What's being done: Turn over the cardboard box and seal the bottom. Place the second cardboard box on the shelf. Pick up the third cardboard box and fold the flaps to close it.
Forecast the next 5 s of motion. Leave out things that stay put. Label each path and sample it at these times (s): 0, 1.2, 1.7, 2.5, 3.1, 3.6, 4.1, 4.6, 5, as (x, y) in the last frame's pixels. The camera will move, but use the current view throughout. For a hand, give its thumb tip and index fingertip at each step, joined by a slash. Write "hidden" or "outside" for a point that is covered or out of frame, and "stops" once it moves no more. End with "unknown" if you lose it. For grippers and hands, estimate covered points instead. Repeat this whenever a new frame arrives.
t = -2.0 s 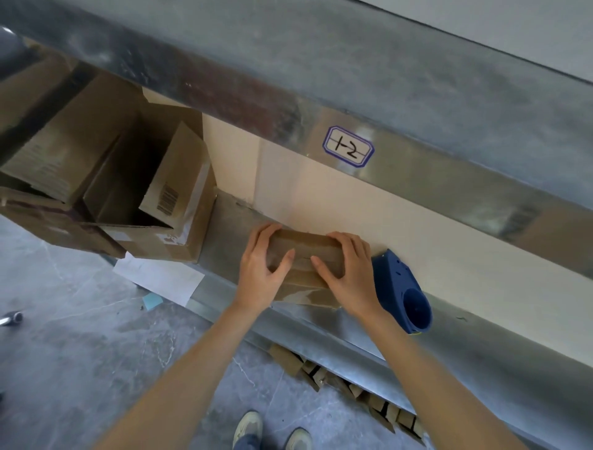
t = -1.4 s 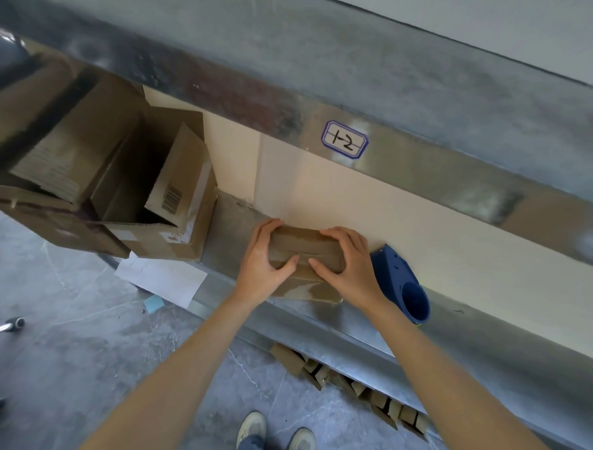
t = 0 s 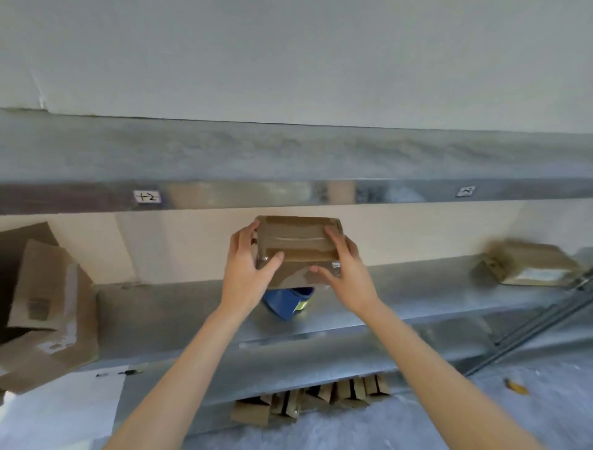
small taped cardboard box: (298, 251) (459, 264) (458, 264) stops
cardboard box with barcode and white tape stripe: (42, 311) (42, 311) (42, 311) (42, 311) (42, 311) (42, 311) (42, 311) (46, 303) (86, 301)
left hand: (281, 252)/(258, 219) (442, 253)/(430, 229) (453, 251)/(436, 229) (444, 253)/(419, 231) (293, 314)/(250, 293) (86, 376)/(23, 358) (9, 357)/outside (7, 356)/(3, 346) (11, 366)/(11, 357)
right hand: (311, 265)/(328, 226) (497, 267)/(506, 243) (507, 265)/(510, 251) (476, 242)/(471, 214) (330, 279)/(322, 237) (171, 323)/(167, 271) (53, 313)/(32, 279) (37, 303)/(11, 287) (56, 303)/(51, 293)

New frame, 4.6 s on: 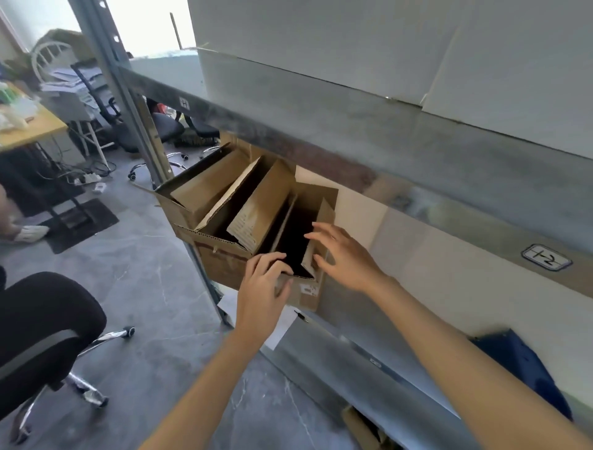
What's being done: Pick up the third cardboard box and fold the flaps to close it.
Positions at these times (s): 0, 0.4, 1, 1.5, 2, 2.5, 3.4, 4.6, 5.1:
cardboard box with barcode and white tape stripe: (302, 246) (324, 260) (346, 274) (351, 283) (378, 304) (408, 320) (407, 314) (408, 321) (407, 321)
left hand: (288, 281)/(290, 274) (285, 289)/(290, 284) (297, 286)/(305, 265) (296, 277)/(301, 255) (331, 284)/(333, 262) (384, 271)/(385, 264) (378, 292)/(390, 269) (390, 314)/(395, 286) (389, 312)/(392, 285)
right hand: (315, 254)/(307, 233) (328, 263)/(327, 253) (342, 292)/(349, 284) (333, 283)/(339, 276) (381, 307)/(389, 291) (429, 331)/(429, 310) (489, 311)/(484, 295) (491, 332)/(487, 307) (463, 354)/(477, 314)

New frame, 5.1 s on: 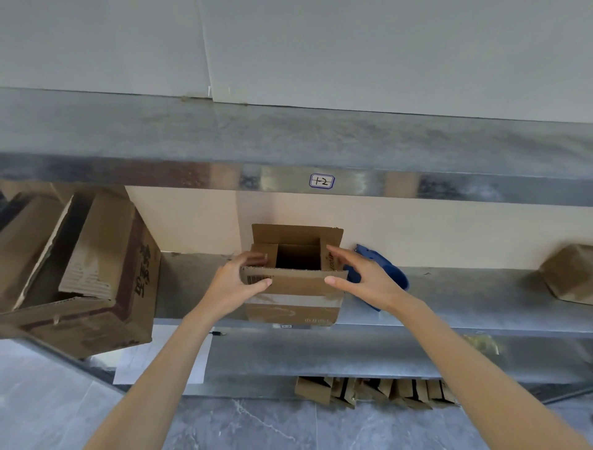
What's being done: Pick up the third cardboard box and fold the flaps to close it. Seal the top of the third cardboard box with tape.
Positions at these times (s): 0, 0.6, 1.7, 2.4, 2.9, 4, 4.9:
blue tape dispenser: (380, 274) (380, 274) (380, 274) (380, 274) (376, 275) (329, 250) (306, 256)
left hand: (271, 278)/(265, 255) (266, 277)/(260, 253) (263, 278)/(262, 259) (280, 277)/(276, 257) (281, 278)/(276, 258) (273, 282)/(268, 257) (265, 263)/(265, 243)
right hand: (326, 276)/(326, 243) (326, 275)/(329, 248) (330, 271)/(328, 259) (339, 252)/(332, 245) (367, 284)/(370, 257) (327, 254)/(324, 217) (301, 258)/(290, 226)

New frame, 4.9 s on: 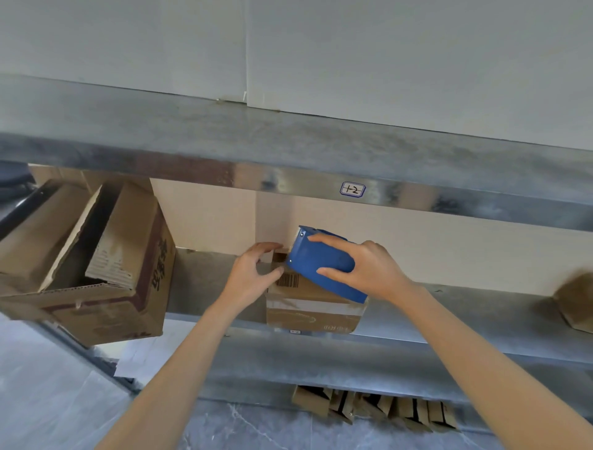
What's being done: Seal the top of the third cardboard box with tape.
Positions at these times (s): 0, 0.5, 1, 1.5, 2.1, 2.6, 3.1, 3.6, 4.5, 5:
blue tape dispenser: (326, 263) (327, 275) (329, 282) (336, 272) (390, 267) (392, 266) (388, 265) (385, 263) stops
left hand: (282, 267)/(284, 246) (279, 259)/(298, 246) (276, 265)/(289, 260) (280, 253)/(290, 251) (273, 269)/(260, 247) (274, 273)/(263, 255) (273, 275)/(259, 261) (274, 275)/(258, 261) (255, 267)/(257, 266) (264, 273)/(265, 272)
right hand: (320, 264)/(312, 232) (323, 280)/(307, 246) (320, 287)/(306, 255) (327, 282)/(313, 247) (376, 274)/(367, 238) (376, 271)/(367, 241) (372, 267)/(362, 244) (370, 264)/(358, 244) (366, 267)/(355, 247) (365, 268)/(354, 247)

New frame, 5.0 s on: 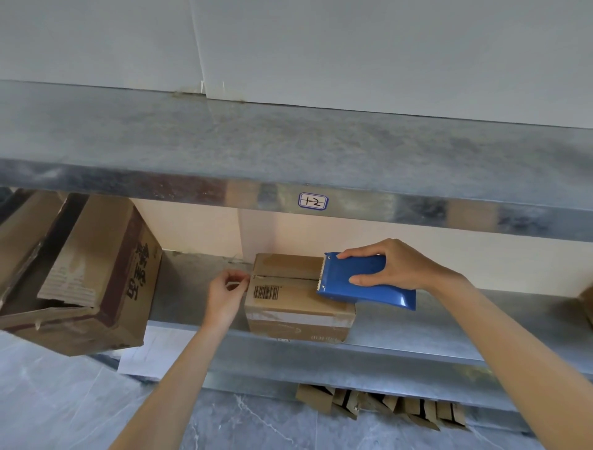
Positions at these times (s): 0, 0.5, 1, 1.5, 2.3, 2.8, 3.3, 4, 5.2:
blue tape dispenser: (366, 279) (366, 281) (369, 282) (375, 277) (427, 286) (409, 291) (386, 301) (379, 295) (386, 297)
left hand: (245, 280)/(247, 279) (258, 273)/(256, 257) (315, 309)/(296, 256) (314, 309)/(296, 257) (315, 308)/(298, 257) (316, 307)/(299, 257) (317, 307)/(300, 258) (318, 309)/(295, 259) (299, 305)/(295, 262)
right hand: (349, 279)/(338, 255) (349, 280)/(339, 255) (357, 286)/(342, 251) (365, 278)/(346, 249) (417, 292)/(397, 259) (392, 295)/(372, 266) (366, 301)/(355, 268) (364, 305)/(378, 262) (311, 296)/(302, 265)

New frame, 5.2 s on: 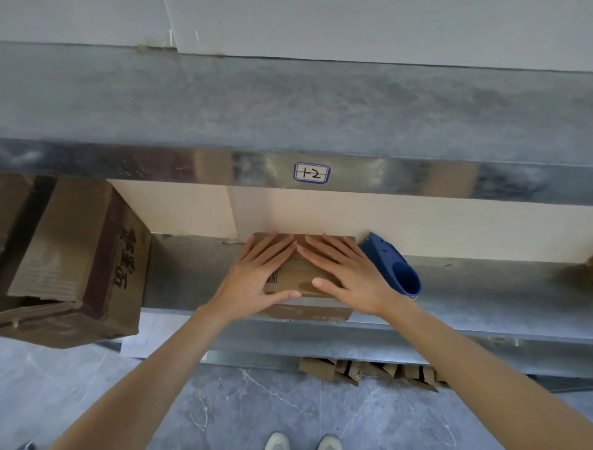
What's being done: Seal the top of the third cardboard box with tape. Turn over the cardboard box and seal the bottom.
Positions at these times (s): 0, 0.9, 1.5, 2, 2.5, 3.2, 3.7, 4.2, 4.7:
left hand: (300, 287)/(293, 241) (296, 264)/(277, 229) (282, 263)/(261, 233) (277, 261)/(259, 231) (286, 267)/(262, 251) (298, 274)/(265, 248) (289, 286)/(259, 258) (292, 292)/(265, 265) (328, 308)/(291, 264)
right hand: (312, 277)/(300, 244) (325, 256)/(339, 225) (324, 258)/(333, 232) (344, 258)/(335, 242) (333, 270)/(322, 248) (356, 258)/(347, 240) (375, 288)/(368, 259) (383, 288)/(365, 247) (383, 264)/(375, 231)

